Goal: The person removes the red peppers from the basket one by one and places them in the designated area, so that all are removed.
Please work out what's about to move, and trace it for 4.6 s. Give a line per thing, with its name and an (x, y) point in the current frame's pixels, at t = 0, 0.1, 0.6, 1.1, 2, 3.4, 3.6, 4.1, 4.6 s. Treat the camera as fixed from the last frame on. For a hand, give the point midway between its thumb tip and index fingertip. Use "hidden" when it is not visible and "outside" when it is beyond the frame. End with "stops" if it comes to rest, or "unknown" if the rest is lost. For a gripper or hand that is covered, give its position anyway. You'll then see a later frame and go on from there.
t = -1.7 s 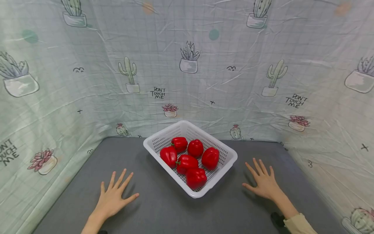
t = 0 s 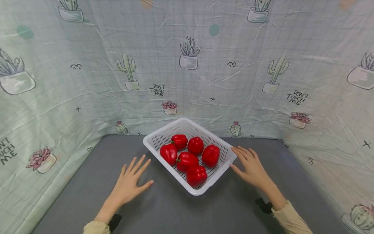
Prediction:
left hand: (151, 172) (152, 170) (158, 163) (162, 157) (158, 147) (154, 141) stops
right hand: (230, 158) (230, 158) (223, 154) (215, 153) (209, 150) (207, 153) (207, 155) (204, 160) (203, 159)

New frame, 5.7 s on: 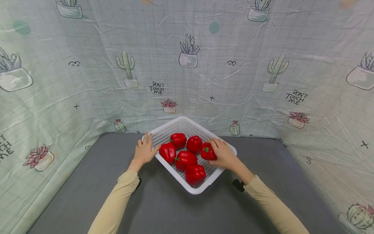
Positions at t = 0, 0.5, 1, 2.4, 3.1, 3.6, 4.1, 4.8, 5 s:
red bell pepper: (209, 151) (214, 150) (221, 148) (243, 143) (247, 143) (247, 145) stops
right hand: (206, 153) (210, 151) (215, 149) (239, 141) (245, 140) stops

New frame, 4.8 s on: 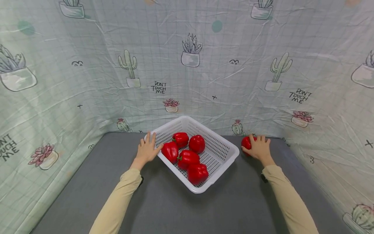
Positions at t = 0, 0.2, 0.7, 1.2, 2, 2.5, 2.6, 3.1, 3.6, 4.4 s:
right hand: (246, 141) (247, 142) (245, 143) (246, 143) (245, 142) (240, 145) (238, 146) (228, 148) (216, 157) (195, 168)

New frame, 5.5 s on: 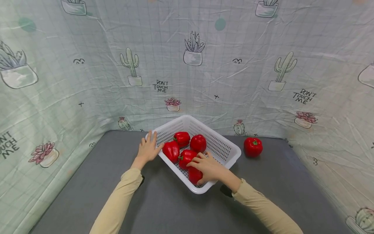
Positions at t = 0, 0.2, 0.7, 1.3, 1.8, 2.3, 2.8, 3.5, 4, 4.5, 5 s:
red bell pepper: (197, 174) (197, 174) (197, 171) (197, 168) (198, 165) (199, 164) (202, 162) (209, 159) (216, 157) (226, 153) (238, 152)
right hand: (191, 176) (192, 176) (193, 174) (193, 170) (193, 168) (194, 166) (199, 165) (206, 160) (215, 159) (226, 155) (238, 153)

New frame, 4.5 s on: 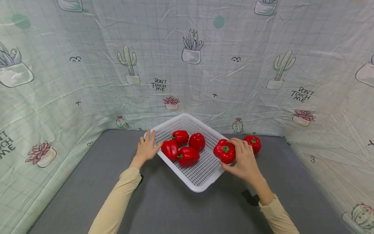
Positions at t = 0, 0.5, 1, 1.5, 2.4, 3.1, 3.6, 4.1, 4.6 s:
red bell pepper: (225, 151) (237, 151) (253, 151) (269, 152) (277, 151) (273, 148) stops
right hand: (225, 153) (237, 152) (253, 151) (267, 150) (277, 147) (273, 147) (270, 145) stops

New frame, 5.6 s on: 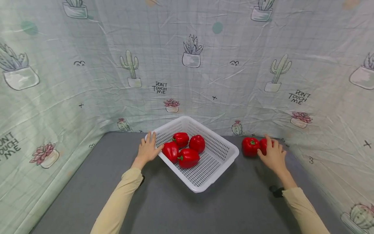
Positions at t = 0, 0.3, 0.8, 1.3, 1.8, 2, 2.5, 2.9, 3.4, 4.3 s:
right hand: (262, 142) (255, 143) (242, 141) (228, 133) (209, 121) (202, 116) (192, 117) (188, 127) (189, 135) (192, 144)

